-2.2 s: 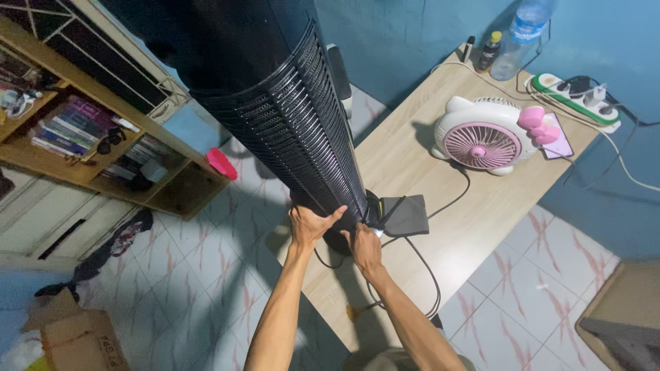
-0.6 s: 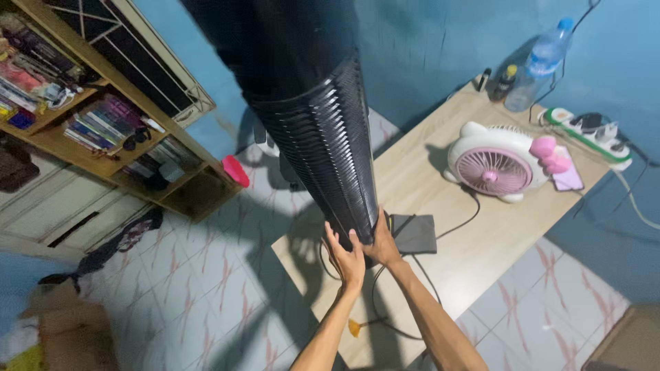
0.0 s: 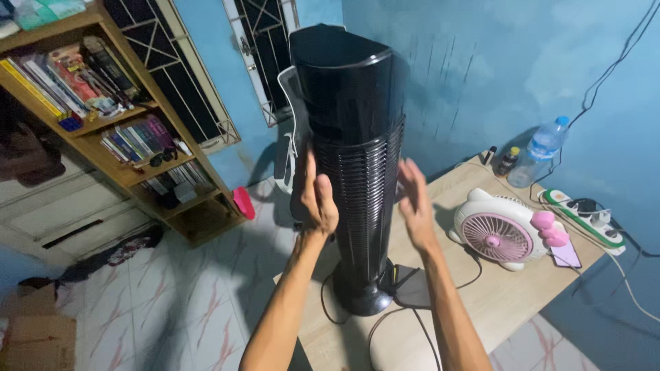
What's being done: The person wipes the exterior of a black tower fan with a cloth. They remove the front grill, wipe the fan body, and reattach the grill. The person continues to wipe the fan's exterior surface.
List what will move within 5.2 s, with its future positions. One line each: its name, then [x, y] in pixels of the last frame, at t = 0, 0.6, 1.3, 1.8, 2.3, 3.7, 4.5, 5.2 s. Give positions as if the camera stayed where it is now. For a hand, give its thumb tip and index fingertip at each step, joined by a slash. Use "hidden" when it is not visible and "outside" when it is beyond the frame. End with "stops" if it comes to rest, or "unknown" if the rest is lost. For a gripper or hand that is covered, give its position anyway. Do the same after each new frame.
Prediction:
black tower fan: [356, 165] [362, 178] [363, 179] [367, 176] [363, 178] [353, 176] [370, 171] [361, 169]
left hand: [322, 178]/[311, 152] [329, 158]/[322, 132] [325, 160]/[330, 132] [330, 157]/[327, 134] [330, 160]/[328, 138] [315, 163]/[320, 132] [356, 193]/[340, 157] [334, 183]/[346, 144]
right hand: [405, 202]/[410, 164] [408, 140]/[391, 119] [408, 151]/[396, 121] [405, 146]/[391, 124] [397, 161]/[395, 120] [333, 194]/[405, 153] [356, 209]/[408, 146] [336, 204]/[396, 160]

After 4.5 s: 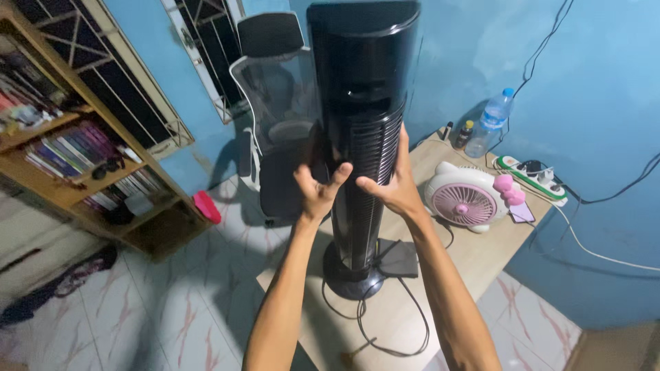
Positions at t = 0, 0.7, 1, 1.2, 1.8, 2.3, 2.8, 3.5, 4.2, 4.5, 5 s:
black tower fan: [361, 144] [351, 144] [350, 147] [351, 144] [357, 146] [352, 144] [346, 146] [350, 136] [333, 143] [326, 139] [272, 148]
gray and yellow cloth: [398, 259] [398, 259] [398, 259] [398, 259] [398, 259] [398, 259] [398, 259] [398, 259] [398, 259] [397, 246] [386, 242]
left hand: [349, 168]/[327, 136] [325, 161]/[327, 123] [329, 161]/[328, 122] [328, 151]/[330, 121] [353, 143]/[321, 80] [327, 142]/[304, 88] [326, 143]/[304, 95] [338, 137]/[302, 86] [332, 159]/[299, 134] [361, 214]/[312, 178] [358, 240]/[325, 227]
right hand: [353, 183]/[395, 116] [332, 181]/[386, 131] [337, 185]/[384, 129] [342, 182]/[392, 124] [345, 174]/[403, 117] [347, 184]/[395, 128] [342, 182]/[393, 124] [362, 136]/[392, 80] [361, 212]/[376, 171] [393, 243]/[396, 227] [393, 252]/[387, 243]

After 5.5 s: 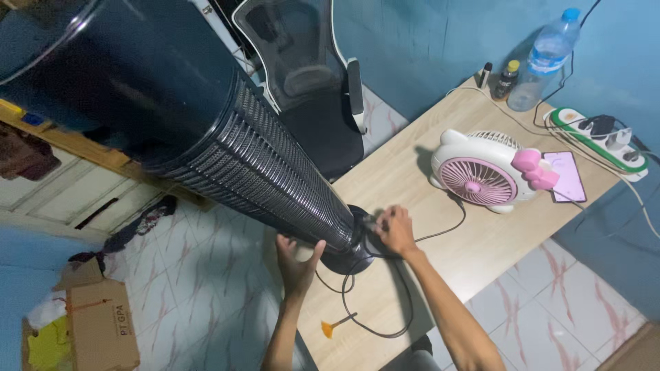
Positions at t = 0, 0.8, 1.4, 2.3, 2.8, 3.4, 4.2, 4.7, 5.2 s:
black tower fan: [222, 139] [251, 108] [228, 124] [210, 107] [261, 108] [230, 108] [266, 112] [229, 147] [228, 160]
gray and yellow cloth: [384, 233] [283, 191] [246, 191] [177, 218] [201, 217] [205, 189] [225, 208] [291, 211] [302, 127]
left hand: [323, 244]/[296, 228] [216, 155]/[219, 136] [214, 185]/[223, 138] [190, 191]/[209, 140] [248, 178]/[277, 152] [216, 180]/[213, 135] [249, 157]/[278, 144] [203, 186]/[206, 135] [200, 196]/[205, 139]
right hand: [378, 232]/[380, 224] [263, 206]/[249, 198] [237, 222]/[209, 196] [171, 192]/[163, 157] [211, 205]/[214, 167] [216, 187]/[253, 151] [199, 202]/[249, 167] [269, 218]/[304, 190] [319, 131]/[304, 141]

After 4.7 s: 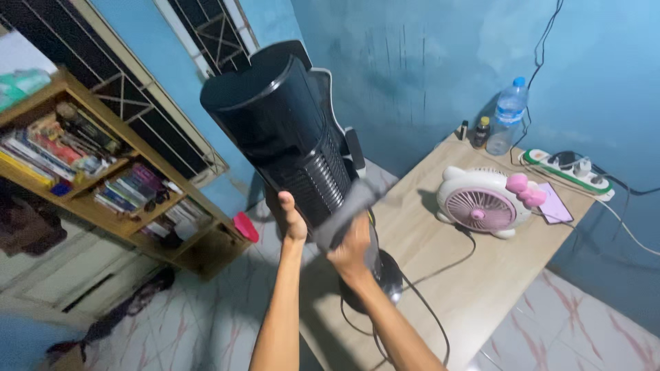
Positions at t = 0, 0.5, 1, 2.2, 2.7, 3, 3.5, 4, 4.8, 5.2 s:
black tower fan: [299, 170] [303, 177] [297, 179] [308, 174] [309, 176] [305, 171] [291, 167] [301, 173] [295, 178] [296, 185]
gray and yellow cloth: [349, 214] [352, 153] [361, 194] [370, 246] [378, 237] [371, 267] [365, 211] [366, 215] [375, 218] [374, 276]
left hand: [285, 196]/[277, 165] [289, 199]/[281, 165] [280, 207]/[274, 171] [337, 222]/[293, 207] [334, 226]/[297, 200] [336, 228]/[298, 202] [329, 226]/[291, 201] [328, 223]/[293, 200] [325, 234]/[285, 211] [328, 241]/[287, 220]
right hand: [322, 230]/[351, 204] [358, 160]/[343, 171] [358, 201]/[362, 198] [377, 244]/[371, 241] [368, 251]/[364, 249] [379, 262]/[374, 259] [371, 230]/[363, 216] [362, 235]/[359, 223] [372, 239]/[370, 227] [378, 259]/[374, 256]

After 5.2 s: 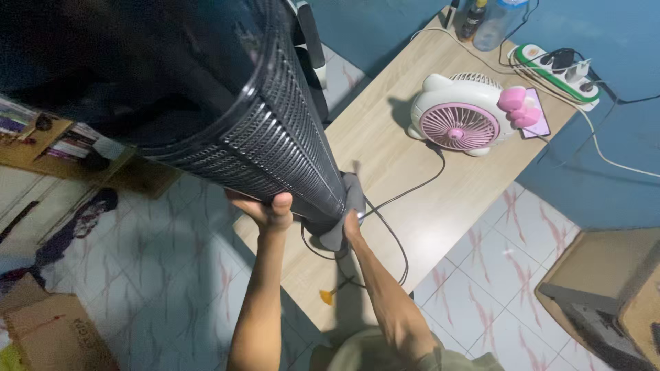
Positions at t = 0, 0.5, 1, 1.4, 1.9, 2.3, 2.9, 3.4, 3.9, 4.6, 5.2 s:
black tower fan: [232, 124] [209, 106] [211, 96] [211, 99] [219, 102] [218, 106] [232, 108] [219, 110] [210, 111] [222, 104] [225, 99]
gray and yellow cloth: [345, 209] [350, 189] [348, 187] [352, 200] [335, 223] [336, 232] [334, 222] [329, 208] [314, 235] [313, 236] [336, 209]
left hand: [287, 203]/[226, 175] [261, 201]/[217, 164] [262, 190]/[204, 151] [271, 188]/[222, 147] [272, 198]/[226, 161] [270, 195]/[222, 161] [279, 185]/[235, 147] [275, 196]/[247, 164] [271, 200]/[226, 172] [279, 190]/[231, 166] [282, 198]/[240, 159]
right hand: [350, 192]/[345, 186] [332, 158]/[331, 149] [345, 191]/[345, 175] [339, 165]/[329, 136] [347, 197]/[352, 178] [342, 229]/[349, 202] [352, 215]/[350, 203] [349, 174]/[340, 166] [332, 217]/[348, 201] [333, 215]/[345, 195] [350, 178]/[343, 160]

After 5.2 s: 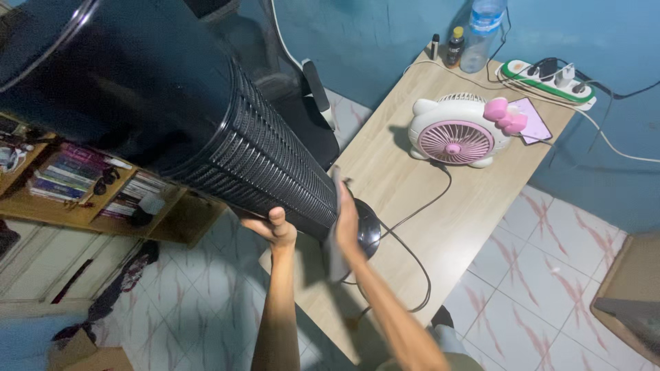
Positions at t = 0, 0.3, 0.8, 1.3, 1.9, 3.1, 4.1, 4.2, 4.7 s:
black tower fan: [227, 139] [214, 137] [237, 135] [237, 141] [237, 142] [234, 137] [250, 136] [248, 135] [259, 130]
gray and yellow cloth: [337, 227] [328, 223] [318, 242] [343, 225] [325, 230] [311, 219] [308, 205] [305, 237] [298, 198]
left hand: [279, 215]/[244, 187] [277, 212]/[242, 187] [287, 204]/[248, 182] [283, 206]/[252, 181] [283, 205]/[249, 180] [289, 205]/[242, 178] [250, 202]/[253, 176] [252, 199]/[256, 176] [260, 192]/[262, 172]
right hand: [346, 197]/[339, 182] [344, 209]/[342, 189] [325, 229]/[343, 208] [333, 164]/[316, 160] [327, 160]/[312, 158] [324, 186]/[321, 155] [288, 230]/[292, 201] [307, 188]/[311, 146] [281, 209]/[288, 163]

